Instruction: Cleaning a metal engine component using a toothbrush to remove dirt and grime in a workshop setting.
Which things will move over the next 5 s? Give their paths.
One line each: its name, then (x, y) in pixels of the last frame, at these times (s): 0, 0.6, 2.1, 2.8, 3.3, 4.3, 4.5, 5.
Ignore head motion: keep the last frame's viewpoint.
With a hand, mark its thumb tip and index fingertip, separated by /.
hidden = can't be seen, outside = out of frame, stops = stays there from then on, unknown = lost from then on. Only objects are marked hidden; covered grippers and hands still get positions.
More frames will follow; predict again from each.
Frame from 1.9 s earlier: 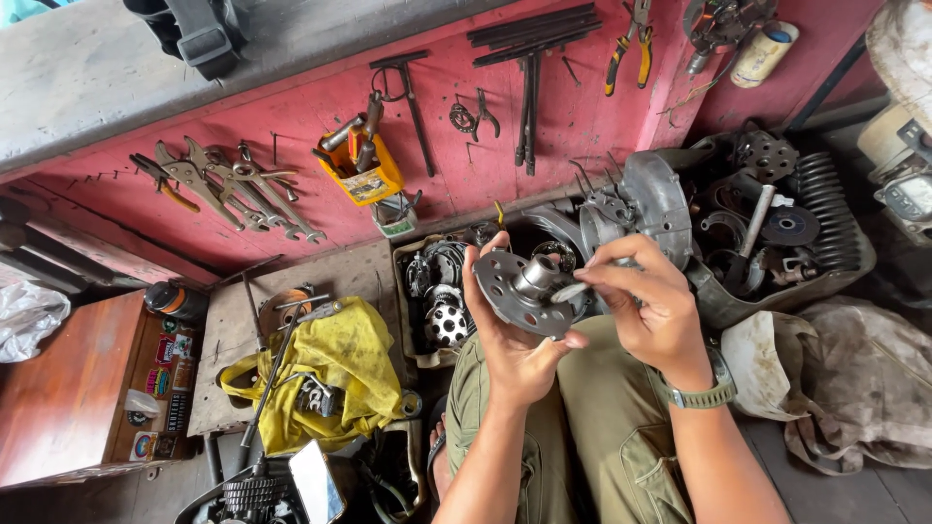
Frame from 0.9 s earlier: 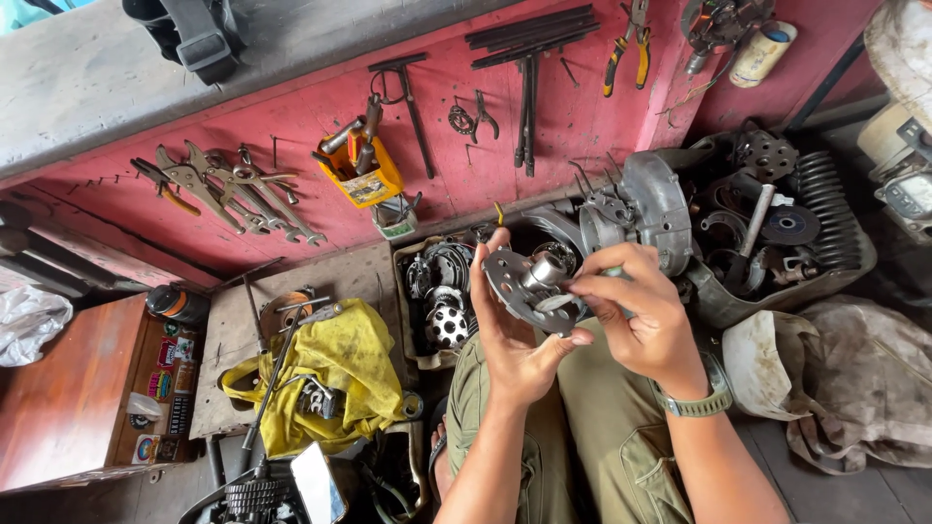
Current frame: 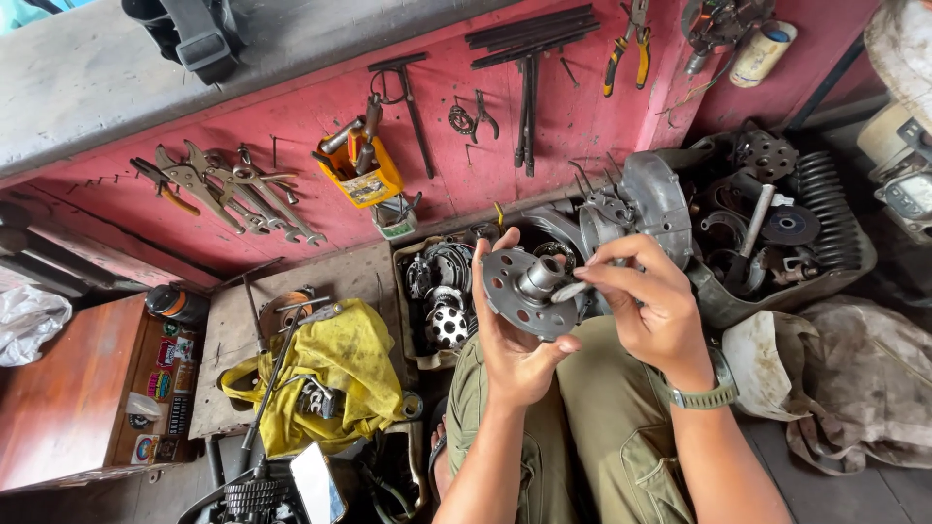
perforated metal gear with hub: (530, 290) (532, 290) (546, 286) (549, 289) (550, 293) (544, 295) (540, 298) (536, 300)
green and white toothbrush: (594, 278) (592, 279) (595, 279) (598, 275) (603, 275) (611, 268) (612, 267) (604, 275)
left hand: (586, 344)/(481, 241) (590, 345)/(483, 241) (599, 336)/(492, 247) (582, 352)/(497, 241) (555, 350)/(512, 237) (498, 340)/(518, 237) (488, 336)/(526, 237) (478, 322)/(523, 262)
right hand: (595, 275)/(580, 278) (592, 272)/(575, 276) (572, 305)/(584, 279) (574, 311)/(586, 282) (583, 302)/(594, 276) (578, 310)/(596, 277) (577, 309)/(593, 276) (562, 325)/(582, 290)

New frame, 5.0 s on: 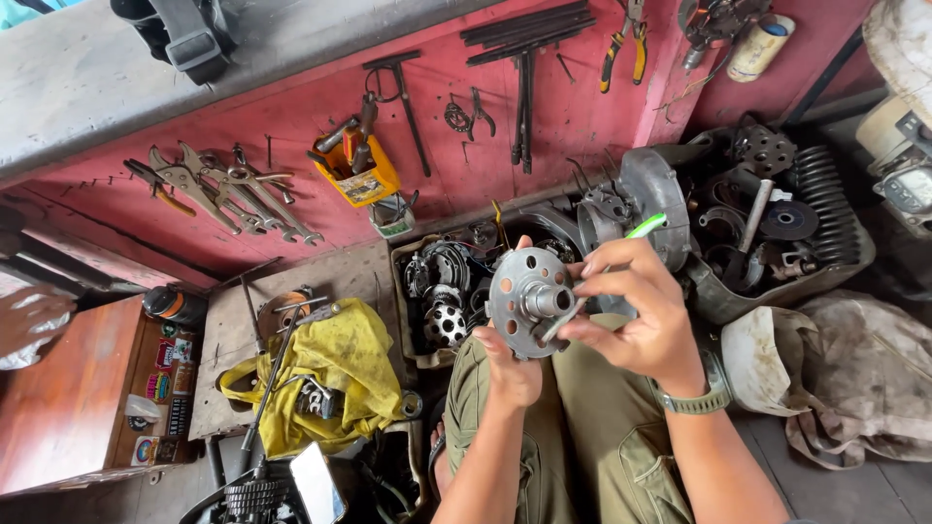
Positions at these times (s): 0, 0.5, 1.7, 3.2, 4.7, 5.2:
perforated metal gear with hub: (533, 301) (529, 298) (525, 301) (526, 304) (534, 308) (555, 321)
green and white toothbrush: (601, 277) (608, 267) (601, 274) (615, 269) (622, 264) (615, 271)
left hand: (475, 324)/(520, 263) (463, 301)/(527, 252) (456, 319)/(533, 252) (451, 304)/(538, 262) (475, 309)/(548, 272) (522, 341)/(573, 276)
right hand: (559, 327)/(579, 291) (567, 308)/(590, 281) (550, 324)/(575, 293) (557, 319)/(583, 289) (579, 299)/(599, 275) (576, 297)/(599, 274)

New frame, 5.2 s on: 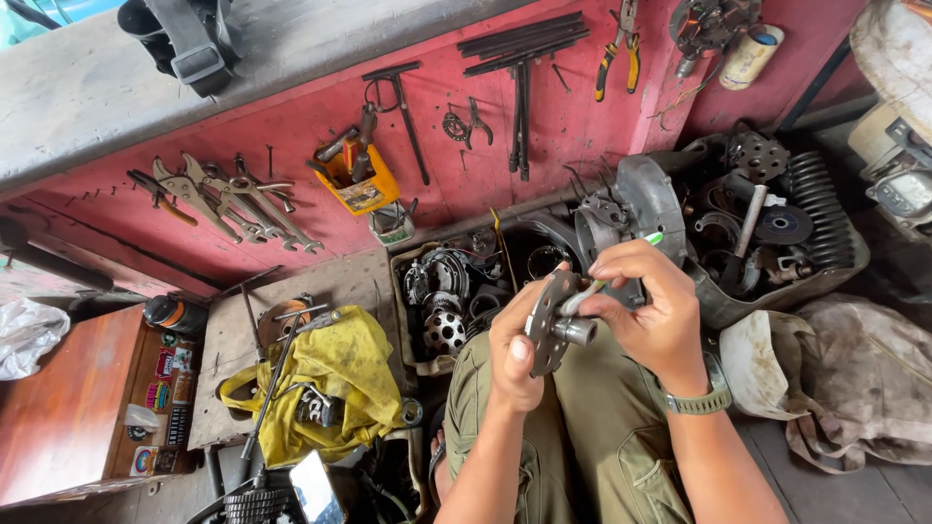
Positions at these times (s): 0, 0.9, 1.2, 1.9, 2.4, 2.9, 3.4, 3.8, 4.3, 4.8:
left hand: (518, 343)/(568, 279) (518, 349)/(558, 272) (513, 349)/(551, 270) (506, 348)/(554, 271) (502, 348)/(548, 268) (511, 341)/(554, 271) stops
right hand: (571, 300)/(594, 277) (576, 290)/(591, 276) (577, 283)/(589, 277) (579, 288)/(580, 279) (579, 274)/(574, 274) (580, 277)/(568, 278) (593, 268)/(578, 267) (582, 280)/(570, 279) (591, 271)/(579, 271) (581, 279)/(572, 274)

